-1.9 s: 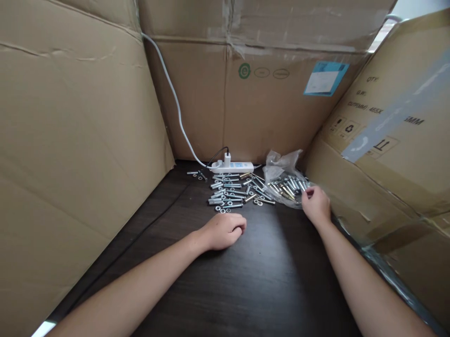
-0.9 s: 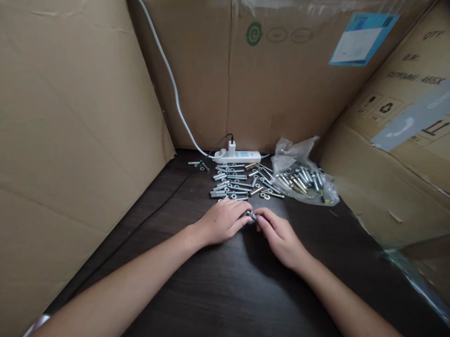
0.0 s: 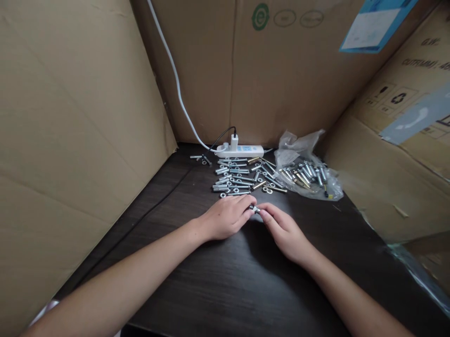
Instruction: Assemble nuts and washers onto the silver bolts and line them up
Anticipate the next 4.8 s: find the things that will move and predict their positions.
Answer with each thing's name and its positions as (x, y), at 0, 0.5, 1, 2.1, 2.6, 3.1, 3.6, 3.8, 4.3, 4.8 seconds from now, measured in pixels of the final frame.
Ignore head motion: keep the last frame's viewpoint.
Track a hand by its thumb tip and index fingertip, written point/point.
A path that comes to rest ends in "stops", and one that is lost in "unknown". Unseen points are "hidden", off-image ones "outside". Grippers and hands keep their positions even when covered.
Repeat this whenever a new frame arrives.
silver bolt: (259, 212) (257, 216) (258, 213) (263, 215) (265, 218) (265, 217) (266, 218) (267, 217) stops
left hand: (252, 213)/(256, 210) (252, 209)/(249, 217) (249, 215)/(257, 211) (252, 217)/(256, 212) (254, 213)/(255, 214) (252, 214)/(255, 213) (253, 213)/(253, 219) (253, 219)/(257, 213) (247, 220)/(251, 218) (248, 220)/(255, 216)
right hand: (261, 213)/(251, 212) (257, 218)/(249, 217) (260, 214)/(252, 210) (260, 215)/(254, 213) (256, 222)/(254, 218) (257, 222)/(255, 217) (258, 223)/(257, 218) (259, 221)/(258, 216) (262, 218)/(261, 214) (262, 219)/(261, 214)

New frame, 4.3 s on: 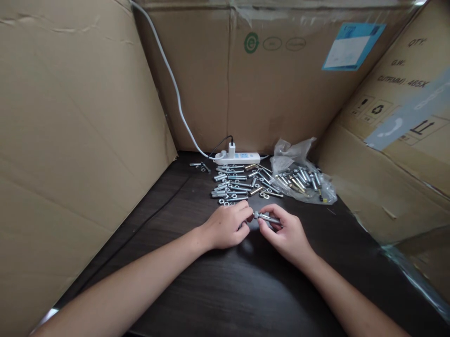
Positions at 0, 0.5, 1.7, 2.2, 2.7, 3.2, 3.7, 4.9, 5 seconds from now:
left hand: (245, 224)/(249, 222) (247, 224)/(252, 220) (252, 215)/(258, 215) (253, 217)/(256, 216) (253, 216)/(258, 216) (253, 216)/(257, 216) (253, 217)/(258, 217) (253, 219)/(252, 225) (253, 220)/(252, 225)

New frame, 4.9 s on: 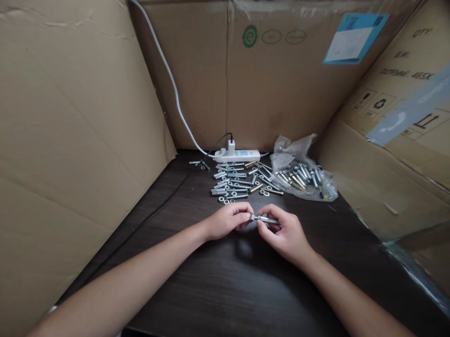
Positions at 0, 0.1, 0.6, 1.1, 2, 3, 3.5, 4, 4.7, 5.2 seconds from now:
silver hex nut: (252, 217) (252, 218) (252, 217) (251, 215) (248, 217) hidden hidden (242, 220) stops
right hand: (258, 223)/(258, 222) (258, 224)/(257, 222) (258, 223)/(258, 221) (258, 224)/(257, 220) (257, 225)/(257, 221) (258, 223)/(250, 213) stops

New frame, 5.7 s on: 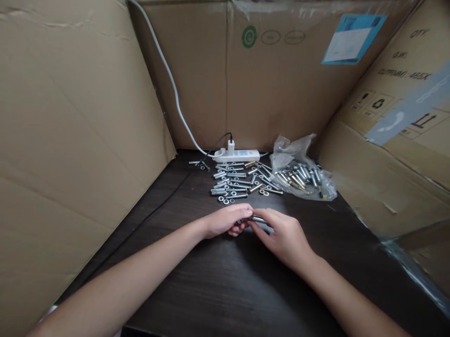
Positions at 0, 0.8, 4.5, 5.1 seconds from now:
silver bolt: (257, 219) (256, 219) (283, 197) (270, 196)
left hand: (255, 213)/(251, 220) (250, 210)/(251, 225) (254, 217)/(251, 217) (258, 198)/(256, 194)
right hand: (254, 223)/(250, 215) (255, 223)/(250, 215) (298, 197)/(292, 193) (282, 198)/(276, 195)

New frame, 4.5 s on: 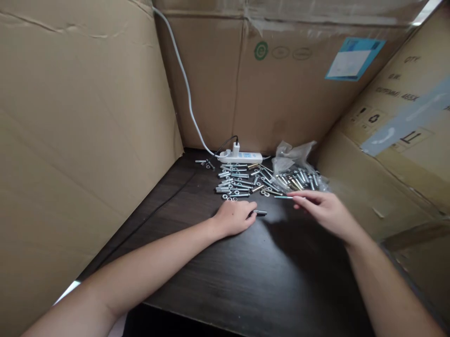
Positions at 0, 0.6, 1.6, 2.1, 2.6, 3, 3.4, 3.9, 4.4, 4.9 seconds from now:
silver bolt: (284, 198) (271, 196) (276, 194) stops
silver bolt: hidden hidden hidden hidden hidden (315, 184) (314, 181) (282, 186) (255, 203) (256, 206)
left hand: (256, 214)/(253, 214) (260, 197)/(259, 194) (271, 204)/(274, 204) (261, 219)/(265, 214) (267, 217)/(268, 215) (262, 216)/(271, 216) (263, 223)/(269, 223) (260, 207)/(267, 207) (245, 204)/(250, 197) (245, 208)/(249, 203)
right hand: (297, 197)/(292, 194) (282, 199)/(277, 196) (280, 197)/(277, 196) (277, 212)/(269, 214) (309, 194)/(302, 193) (316, 191)/(314, 186) (310, 187)/(313, 193) (288, 190)/(291, 193) (261, 210)/(262, 211) (262, 211)/(262, 211)

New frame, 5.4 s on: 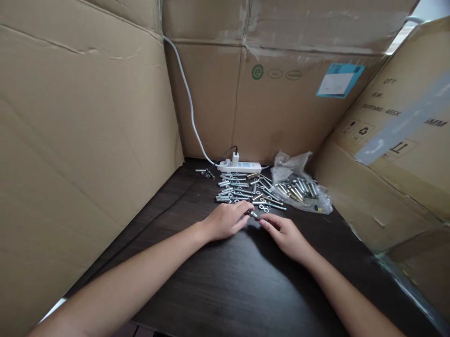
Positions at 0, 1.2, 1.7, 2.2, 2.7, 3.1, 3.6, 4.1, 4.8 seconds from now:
left hand: (247, 219)/(254, 213) (245, 219)/(252, 215) (247, 215)/(251, 211) (247, 221)/(251, 216) (248, 216)/(250, 212) (248, 219)/(250, 216) (249, 221)/(251, 216) (245, 226)/(251, 221) (256, 227)/(259, 220)

